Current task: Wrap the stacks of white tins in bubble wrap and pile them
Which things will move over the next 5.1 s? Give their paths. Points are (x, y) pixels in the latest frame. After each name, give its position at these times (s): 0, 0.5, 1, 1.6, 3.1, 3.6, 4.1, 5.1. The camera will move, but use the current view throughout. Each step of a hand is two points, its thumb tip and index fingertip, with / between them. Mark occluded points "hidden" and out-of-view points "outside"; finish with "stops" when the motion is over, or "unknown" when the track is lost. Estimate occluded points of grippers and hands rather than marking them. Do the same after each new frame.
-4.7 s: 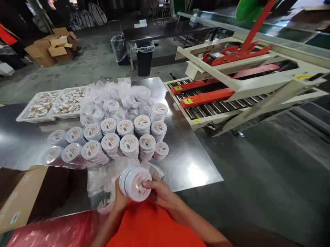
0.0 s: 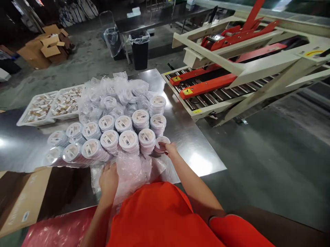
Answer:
stack of white tins: (162, 145) (158, 157) (149, 183) (129, 197) (133, 176) (134, 173) (131, 183) (128, 186)
bubble wrap pouch: (130, 173) (124, 176) (117, 180) (115, 173) (115, 179) (117, 176) (122, 186) (122, 190)

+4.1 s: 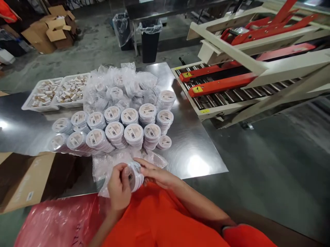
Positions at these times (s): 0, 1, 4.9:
stack of white tins: (164, 143) (164, 143) (164, 166)
left hand: (126, 169)/(127, 167) (117, 167)/(115, 167) unknown
right hand: (137, 169)/(133, 159) (135, 170)/(138, 177) (169, 166)/(160, 158)

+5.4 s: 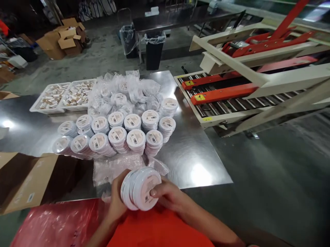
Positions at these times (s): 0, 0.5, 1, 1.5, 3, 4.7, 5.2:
stack of white tins: (141, 189) (145, 181) (144, 175) (143, 180) hidden hidden hidden
bubble wrap pouch: (124, 172) (130, 165) (129, 175) (137, 180) hidden hidden hidden
stack of white tins: (169, 106) (169, 106) (169, 106) (169, 106) (169, 106) (203, 122) (138, 176)
bubble wrap pouch: hidden hidden hidden hidden hidden (133, 176) (121, 178)
left hand: (138, 181)/(135, 181) (127, 172)/(128, 175) (143, 182)/(143, 186) (132, 171)/(131, 177) (104, 106)/(101, 107) (121, 170)/(119, 170) (115, 168)/(114, 171)
right hand: (153, 194)/(143, 183) (144, 192)/(142, 169) (142, 187)/(143, 162) (149, 167)/(154, 174) (186, 143)/(186, 147) (205, 123)/(202, 123) (139, 177)/(138, 174)

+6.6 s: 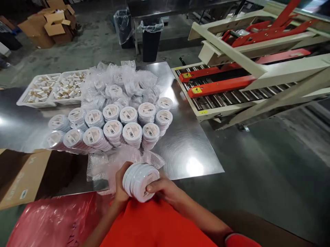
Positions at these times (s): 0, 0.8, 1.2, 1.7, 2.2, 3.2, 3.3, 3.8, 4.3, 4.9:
stack of white tins: (141, 182) (149, 165) (145, 166) (145, 179) (146, 176) (143, 176) (142, 175) (142, 174) (141, 167) (150, 159)
bubble wrap pouch: hidden (127, 159) (129, 163) (134, 170) (139, 170) (138, 169) (138, 167) (137, 172) (134, 160) (144, 156)
right hand: (150, 190)/(142, 179) (144, 175)/(149, 153) (142, 174)/(147, 152) (147, 169)/(148, 169) (156, 169)/(153, 172) (145, 173)/(155, 174) (146, 171)/(156, 174) (150, 164)/(149, 173) (141, 174)/(143, 160) (148, 164)/(157, 155)

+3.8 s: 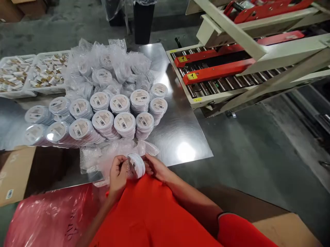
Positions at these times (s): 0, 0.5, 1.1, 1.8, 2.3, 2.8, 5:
stack of white tins: (136, 165) (135, 158) (144, 150) (140, 163) (138, 164) hidden hidden
bubble wrap pouch: (131, 163) (127, 151) (138, 147) (136, 162) (138, 163) (58, 80) hidden
left hand: (127, 159)/(126, 160) (134, 167)/(139, 165) (135, 158)/(137, 157) (128, 160)/(123, 168) (130, 165)/(137, 156) (44, 72)/(42, 68) (106, 164)/(104, 163)
right hand: (144, 154)/(143, 163) (135, 165)/(138, 151) (143, 154)/(151, 145) (145, 157)/(147, 159) (143, 156)/(141, 156) (183, 134)/(181, 135) unknown

